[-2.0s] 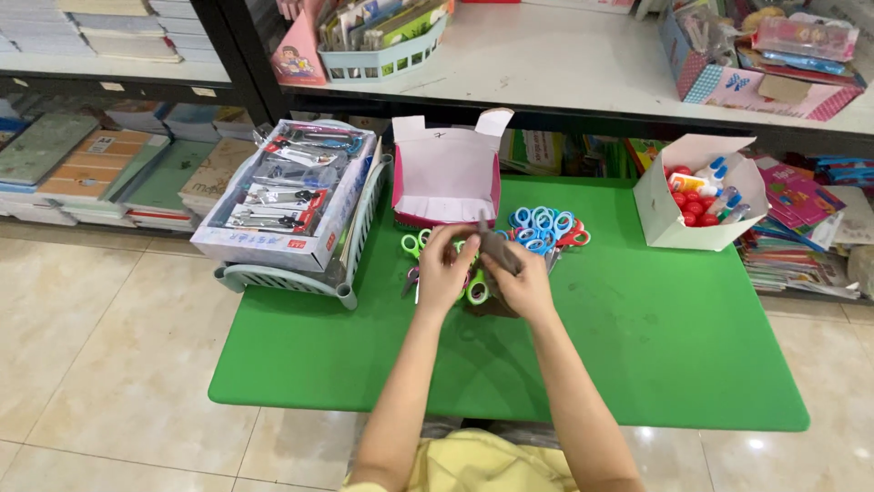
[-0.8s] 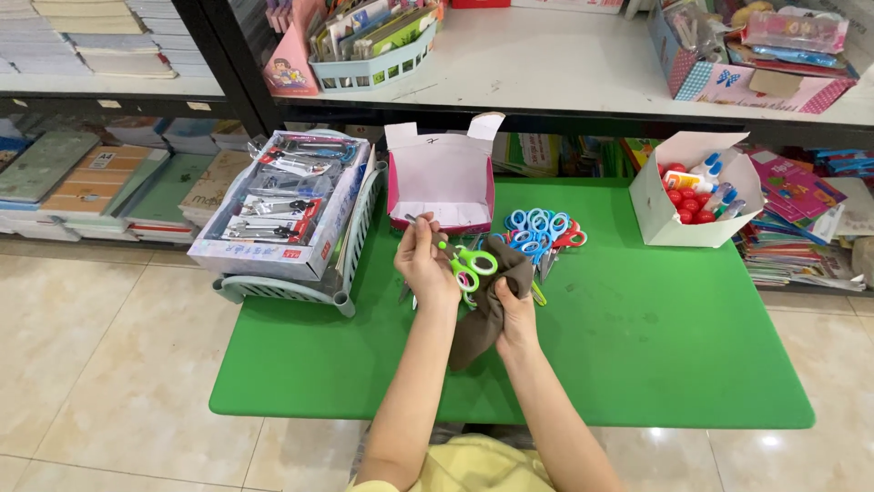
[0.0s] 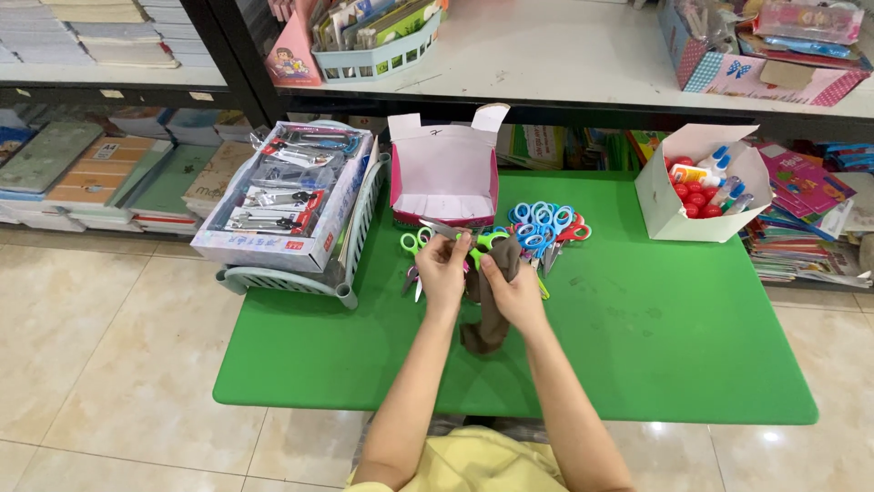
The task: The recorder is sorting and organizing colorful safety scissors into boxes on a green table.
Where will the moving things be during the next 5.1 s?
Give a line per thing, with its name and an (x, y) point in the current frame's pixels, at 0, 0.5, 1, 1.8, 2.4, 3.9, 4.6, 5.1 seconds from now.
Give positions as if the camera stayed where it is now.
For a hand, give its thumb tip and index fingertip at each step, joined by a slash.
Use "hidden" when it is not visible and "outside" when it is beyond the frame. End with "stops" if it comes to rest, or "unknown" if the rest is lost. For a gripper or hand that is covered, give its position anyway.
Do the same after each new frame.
brown cloth: (490, 294) (515, 267) (509, 270) (606, 276) (566, 225) stops
green-handled scissors: (472, 242) (479, 246) (475, 238) (472, 237) (461, 194) (418, 172) stops
pink-handled scissors: hidden hidden hidden hidden hidden hidden (482, 213) (454, 180)
left hand: (465, 236)/(466, 236) (475, 236)/(477, 231) (477, 249)/(464, 236) (470, 234)/(470, 226) (458, 205)/(464, 193) (425, 207)/(425, 203) stops
right hand: (490, 258)/(493, 267) (548, 238)/(521, 231) (532, 240)/(527, 230) (624, 234)/(631, 229) (479, 201)/(478, 183) (433, 227)/(435, 219) (481, 213)/(480, 204) (458, 190)/(452, 176)

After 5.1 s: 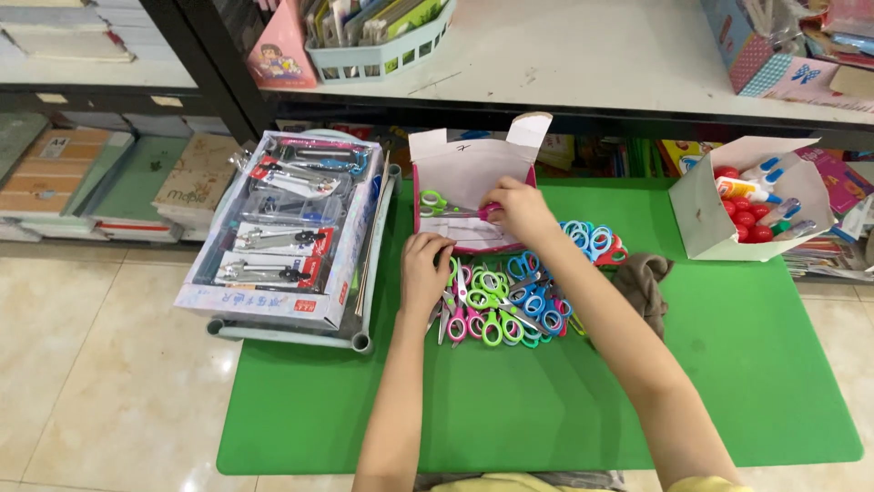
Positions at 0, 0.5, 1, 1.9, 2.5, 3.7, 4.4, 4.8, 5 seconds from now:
green-handled scissors: (492, 288) (492, 288) (492, 288) (493, 292) (487, 209) (445, 206) stops
pink-handled scissors: (463, 312) (463, 312) (463, 312) (463, 312) (463, 312) (467, 316) (480, 294) (484, 210) (472, 216)
right hand: (488, 222)/(481, 205) (484, 210)/(491, 193) (490, 203)/(489, 201) (493, 326)/(525, 304) (497, 230)/(507, 221) (462, 267)/(477, 269) (477, 296)/(490, 295) (486, 208)/(492, 200) (489, 208)/(494, 210)

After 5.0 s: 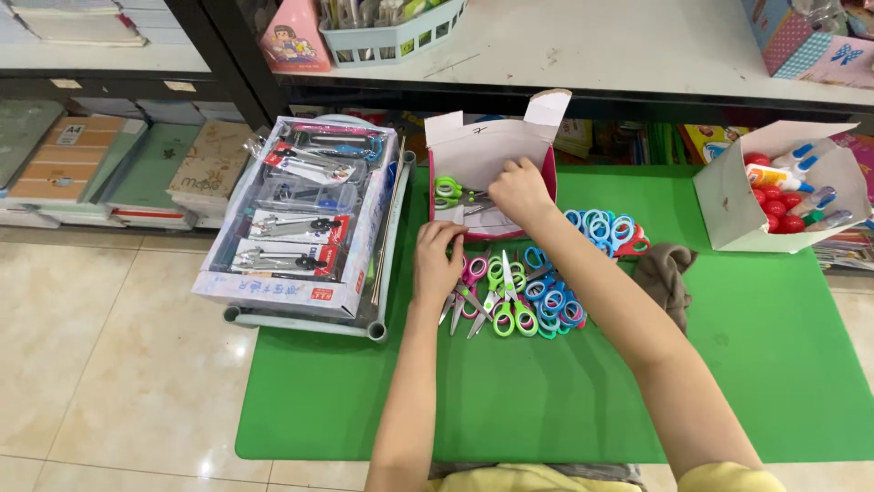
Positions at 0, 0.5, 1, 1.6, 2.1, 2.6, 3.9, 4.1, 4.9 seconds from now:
pink-handled scissors: (485, 204) (487, 196) (519, 191) (519, 191) (519, 191) (519, 191) (519, 191) (519, 191) hidden
green-handled scissors: (512, 303) (512, 303) (512, 303) (526, 312) (472, 194) (455, 194) stops
pink-handled scissors: (464, 279) (464, 279) (464, 279) (464, 279) (464, 279) (464, 279) (465, 296) (469, 297) (507, 202)
right hand: (502, 195)/(507, 197) (506, 188)/(502, 183) (505, 230)/(514, 228) (529, 320)/(512, 300) (482, 196)/(486, 182) (464, 203)/(467, 193) (476, 286)/(459, 275) (479, 286)/(461, 282) (508, 208)/(512, 199)

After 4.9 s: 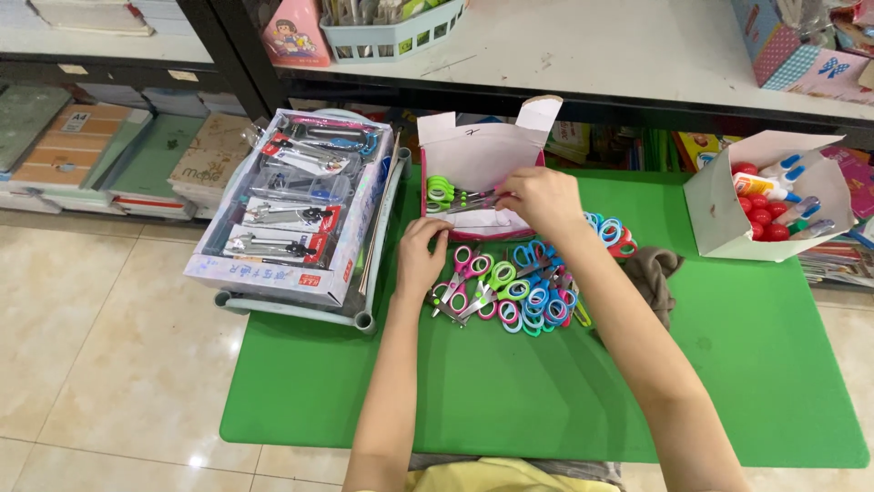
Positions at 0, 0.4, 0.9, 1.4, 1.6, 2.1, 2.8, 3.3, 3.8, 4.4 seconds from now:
green-handled scissors: hidden hidden hidden hidden (436, 298) (436, 298) (432, 288) (455, 193) (444, 196) (447, 199)
left hand: (444, 232)/(448, 226) (444, 232)/(448, 227) (444, 235)/(448, 228) (443, 232)/(447, 226) (442, 233)/(446, 228) (441, 231)/(445, 226) (437, 229)/(438, 221) (427, 224)/(424, 206) stops
right hand: (495, 206)/(499, 197) (495, 202)/(500, 195) (508, 201)/(508, 192) (461, 299)/(453, 275) (453, 303)/(450, 286) (471, 297)/(470, 281) (444, 300)/(453, 290) (478, 204)/(480, 192) (464, 211)/(469, 202) (474, 270)/(468, 263)

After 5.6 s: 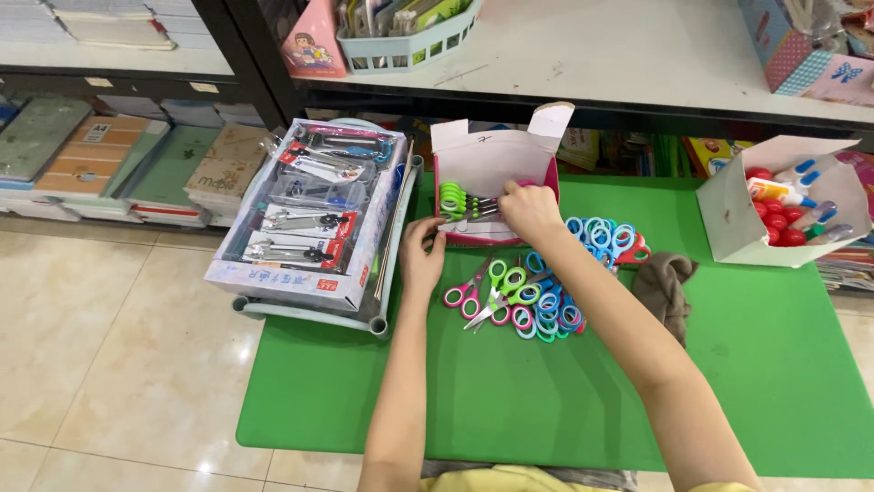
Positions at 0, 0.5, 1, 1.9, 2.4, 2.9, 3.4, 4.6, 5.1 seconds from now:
pink-handled scissors: (497, 205) (498, 204) (502, 207) (519, 206) stops
green-handled scissors: (507, 294) (507, 294) (507, 294) (496, 298) (506, 279) (487, 228) (466, 183) (460, 205) (460, 205)
left hand: (441, 233)/(441, 219) (441, 234)/(442, 219) (441, 235)/(440, 220) (441, 229)/(441, 223) (449, 236)/(443, 229) (485, 248)/(483, 236) (450, 226)/(447, 213) (449, 235)/(448, 228) (446, 234)/(446, 225)
right hand: (506, 211)/(511, 211) (513, 202)/(505, 192) (514, 209)/(521, 202) (494, 308)/(496, 281) (504, 277)/(504, 256) (494, 235)/(498, 207) (491, 192)/(490, 181) (449, 321)/(462, 285) (473, 301)/(473, 288)

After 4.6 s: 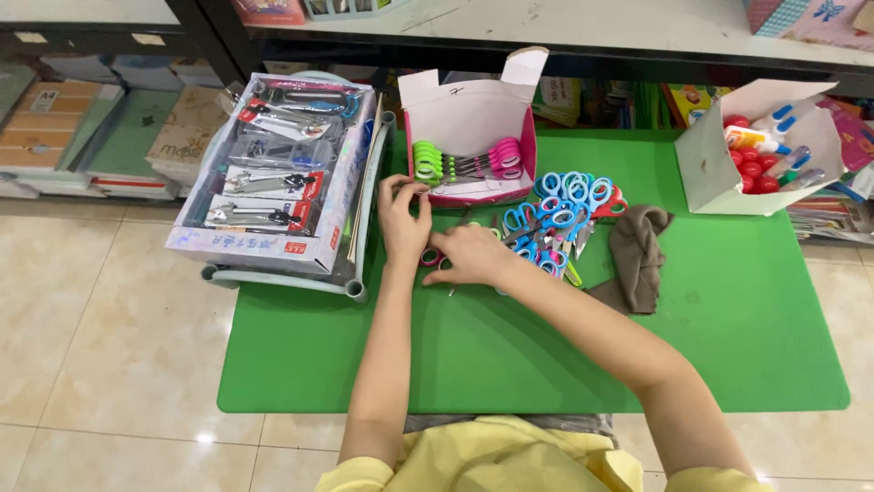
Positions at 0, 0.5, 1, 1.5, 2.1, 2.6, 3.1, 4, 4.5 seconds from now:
pink-handled scissors: (437, 256) (451, 247) (495, 190) (470, 175) (471, 171) (500, 159) stops
blue-handled scissors: hidden hidden hidden hidden hidden (538, 220) (543, 217) (423, 184) (439, 185)
left hand: (425, 196)/(423, 189) (421, 194)/(420, 185) (453, 199)/(451, 194) (442, 192)/(440, 184) (430, 193)/(423, 190) (430, 193)/(423, 180) (436, 198)/(434, 192) (425, 191)/(422, 184) (430, 197)/(421, 173)
right hand: (429, 284)/(440, 247) (452, 263)/(451, 249) (507, 186)/(502, 163) (467, 183)/(465, 177) (484, 171)/(485, 166) (537, 143)/(543, 139) (553, 217)/(567, 209) (448, 203)/(445, 186) (464, 190)/(466, 184)

